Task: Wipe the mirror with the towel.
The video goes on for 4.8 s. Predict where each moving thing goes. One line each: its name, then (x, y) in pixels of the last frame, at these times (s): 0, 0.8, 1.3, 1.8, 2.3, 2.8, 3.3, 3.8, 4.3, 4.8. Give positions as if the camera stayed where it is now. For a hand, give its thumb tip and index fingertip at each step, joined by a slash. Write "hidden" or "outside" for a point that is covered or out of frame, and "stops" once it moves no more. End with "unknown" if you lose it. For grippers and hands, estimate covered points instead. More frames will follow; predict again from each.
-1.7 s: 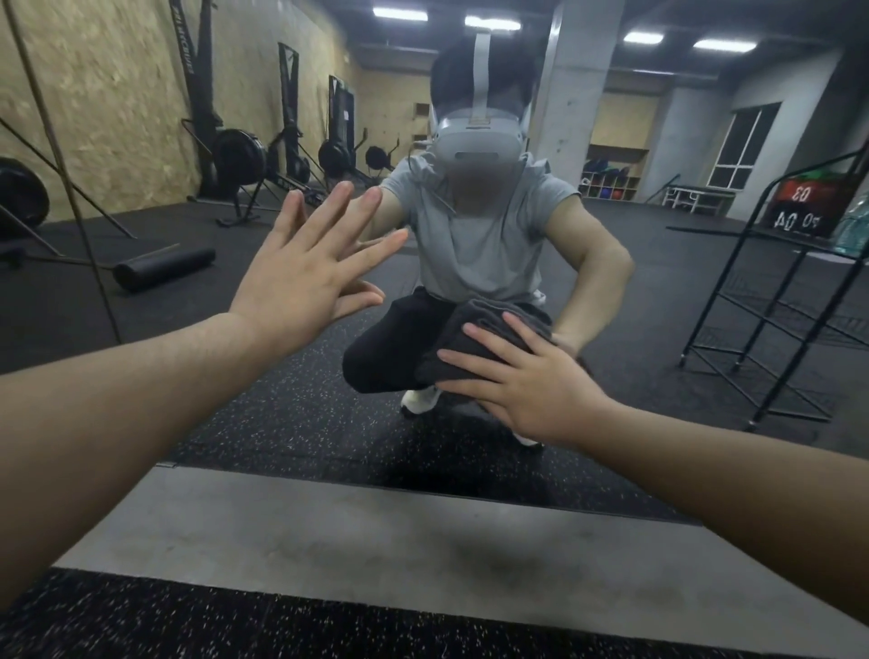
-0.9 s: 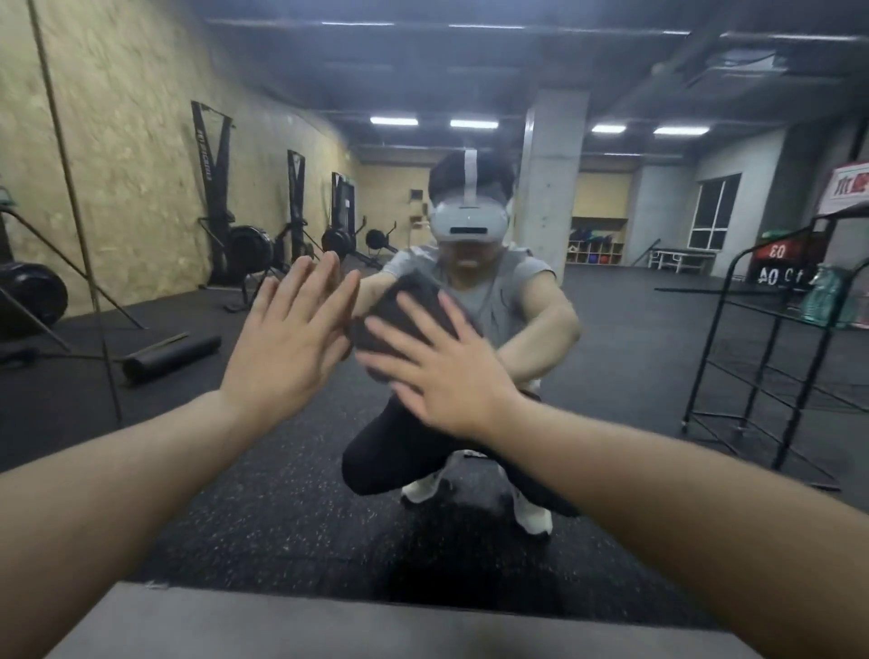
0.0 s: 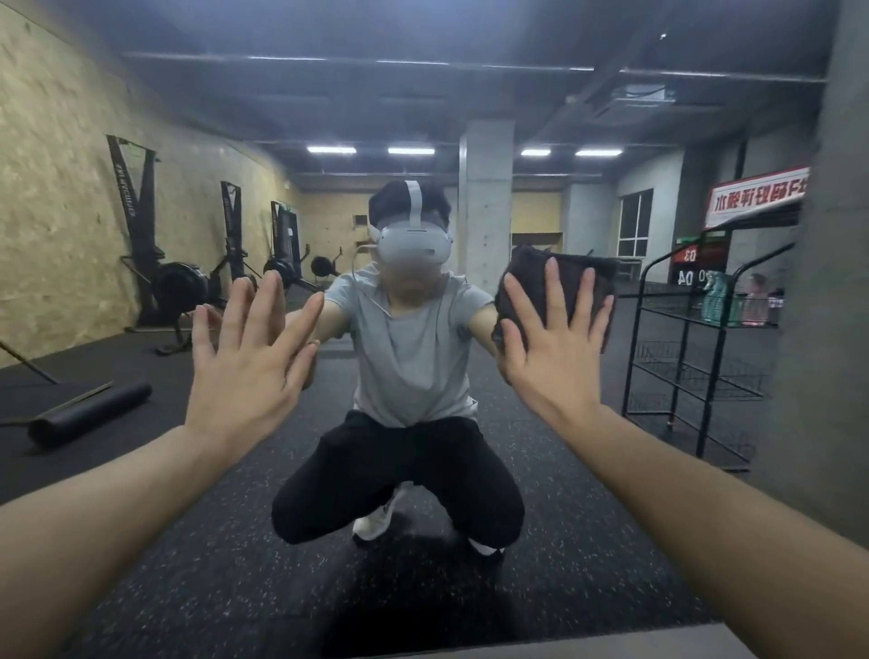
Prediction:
dark gray folded towel: (554, 299) (614, 288) (494, 186) (578, 208) (651, 141) (426, 161) (669, 125) (367, 106) (604, 84) (394, 31)
left hand: (307, 347)/(309, 296) (400, 307)/(410, 259) (342, 279)/(337, 219) (420, 246)/(417, 197) (424, 219)/(421, 174) (370, 223)/(353, 177) (412, 186)/(412, 142) (302, 191)/(288, 133) (366, 148)/(350, 80) (303, 94)/(285, 28)
right hand: (508, 318)/(516, 272) (577, 318)/(576, 271) (440, 219)/(435, 165) (531, 241)/(525, 193) (598, 139)/(617, 86) (394, 217)/(372, 176) (609, 135)/(631, 86) (320, 159)/(302, 108) (546, 106)/(558, 53) (337, 71)/(319, 7)

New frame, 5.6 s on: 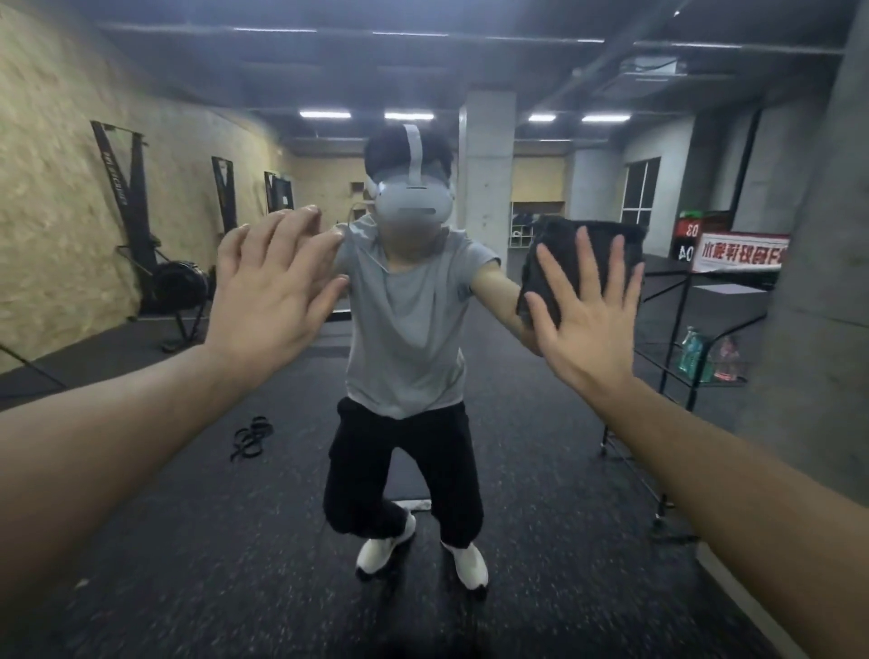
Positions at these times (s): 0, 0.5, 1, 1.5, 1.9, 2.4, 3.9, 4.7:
dark gray folded towel: (581, 274) (350, 181) (568, 189) (353, 188) (305, 124) (315, 119) outside outside
left hand: (338, 278)/(327, 236) (268, 215)/(255, 148) (353, 199)/(350, 146) (208, 175)/(206, 130) (195, 141)/(191, 81) (216, 105)/(219, 41) outside outside
right hand: (534, 292)/(547, 242) (306, 234)/(283, 182) (521, 230)/(510, 181) (330, 248)/(291, 206) (296, 186)/(251, 142) (297, 182)/(251, 143) outside outside

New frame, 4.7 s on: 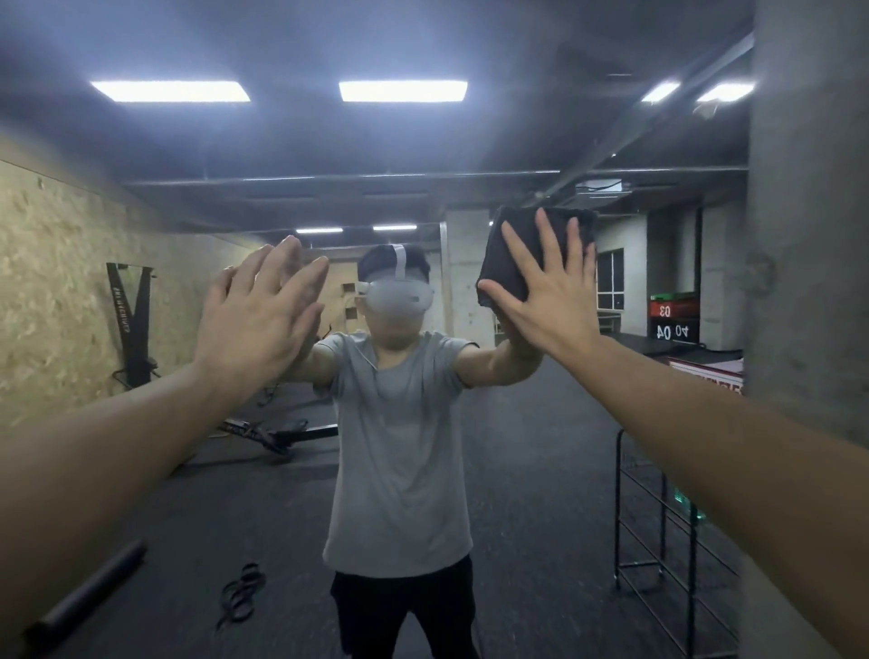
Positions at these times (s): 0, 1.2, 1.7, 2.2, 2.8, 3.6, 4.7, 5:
dark gray folded towel: (538, 258) (545, 195) (410, 156) (263, 174) (508, 89) (229, 70) (473, 14) (223, 0)
left hand: (310, 301)/(312, 262) (333, 251)/(332, 215) (229, 223)/(213, 171) (205, 241)/(192, 201) (289, 139)/(290, 117) (189, 145)/(179, 122) (271, 82)/(273, 53) (163, 89)/(155, 60)
right hand: (485, 281)/(510, 224) (499, 214)/(514, 165) (358, 162)/(364, 110) (223, 218)/(210, 168) (463, 95)/(476, 47) (188, 107)/(169, 64) (426, 6)/outside (167, 20)/outside

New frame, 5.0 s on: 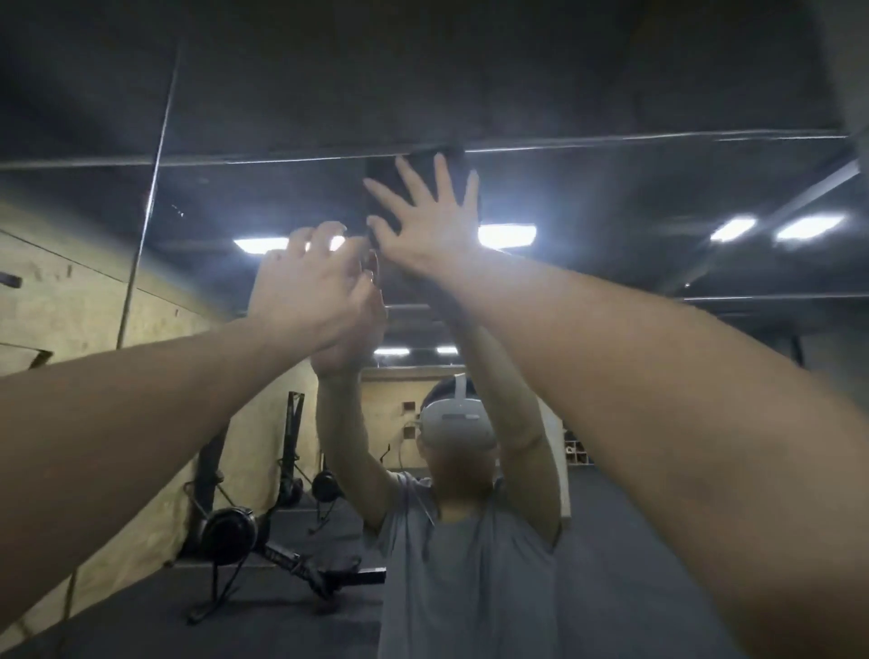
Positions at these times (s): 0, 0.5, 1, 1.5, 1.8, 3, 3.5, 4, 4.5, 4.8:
dark gray folded towel: (418, 198) (534, 180) (607, 192) (315, 232) (319, 278) (272, 199) (220, 190) (406, 200) (189, 166) (139, 204)
left hand: (364, 269)/(356, 246) (397, 276)/(393, 257) (384, 284)/(383, 267) (224, 323)/(231, 302) (232, 330)/(230, 306) (141, 294)/(135, 265) (123, 299)/(123, 273) (151, 274)/(157, 251) (113, 299)/(137, 271) (91, 313)/(122, 295)
right hand: (374, 216)/(370, 179) (481, 191)/(490, 154) (561, 188)/(572, 152) (270, 261)/(267, 222) (276, 313)/(266, 276) (219, 211)/(234, 173) (176, 207)/(183, 173) (365, 190)/(390, 158) (129, 179)/(151, 144) (97, 231)/(103, 196)

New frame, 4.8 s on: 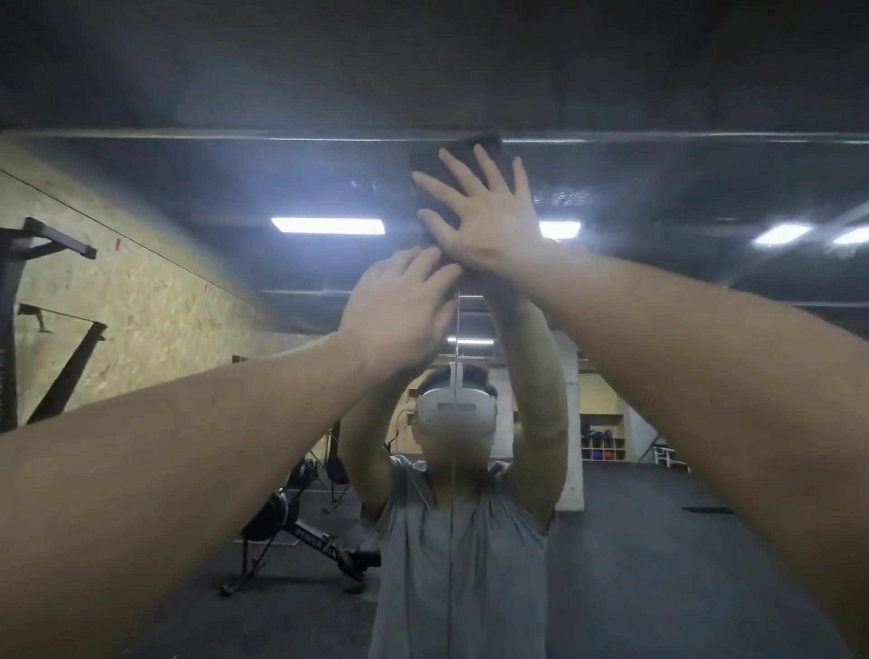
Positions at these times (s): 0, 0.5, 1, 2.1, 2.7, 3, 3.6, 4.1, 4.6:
dark gray folded towel: (466, 185) (644, 254) (401, 266) (663, 321) (497, 329) (700, 374) (449, 370) (545, 393) (775, 409)
left hand: (450, 295)/(448, 277) (456, 334)/(459, 299) (364, 372)/(358, 347) (424, 390)/(422, 336) (402, 403)/(383, 353) (400, 401)/(386, 353) (377, 441)/(380, 398) (408, 446)/(411, 396) (463, 450)/(469, 403)
right hand: (427, 210)/(419, 174) (611, 248)/(618, 207) (355, 296)/(346, 255) (611, 325)/(617, 275) (455, 360)/(448, 315) (643, 372)/(655, 324) (397, 398)/(397, 344) (511, 429)/(498, 380) (724, 409)/(743, 358)

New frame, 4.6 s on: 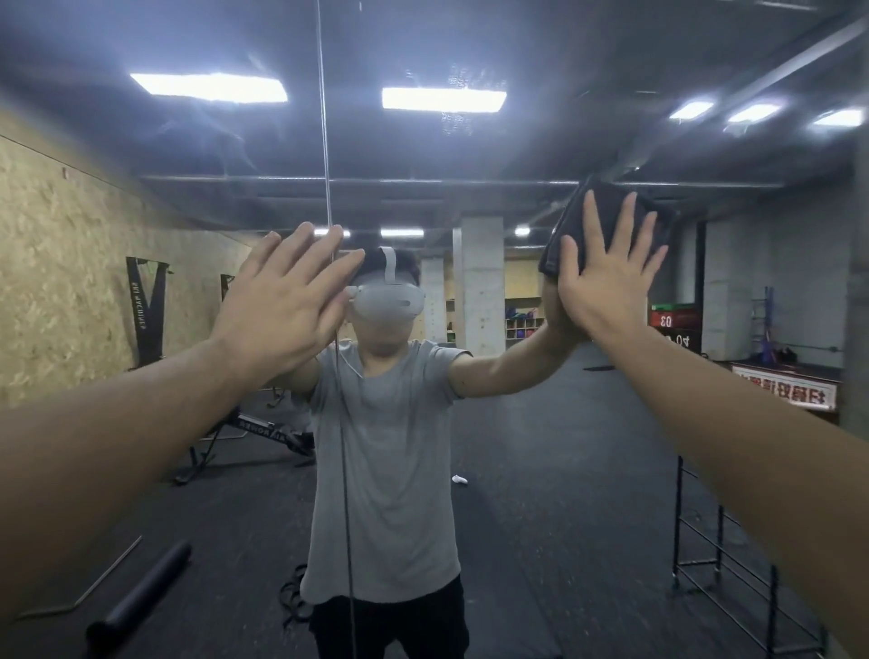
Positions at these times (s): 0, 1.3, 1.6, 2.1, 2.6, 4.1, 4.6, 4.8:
dark gray folded towel: (607, 238) (553, 266) (627, 287) (358, 301) (425, 310) (402, 361) (612, 369) (554, 379)
left hand: (340, 288)/(346, 247) (367, 313)/(371, 275) (348, 322)/(353, 274) (281, 332)/(283, 277) (323, 349)/(324, 294) (284, 395)/(291, 345) (319, 410)/(323, 355) (306, 413)/(319, 362)
right hand: (569, 241)/(591, 196) (516, 284)/(516, 237) (590, 287)/(616, 245) (311, 332)/(320, 273) (400, 356)/(384, 311) (378, 406)/(355, 364) (579, 382)/(590, 336) (517, 387)/(539, 343)

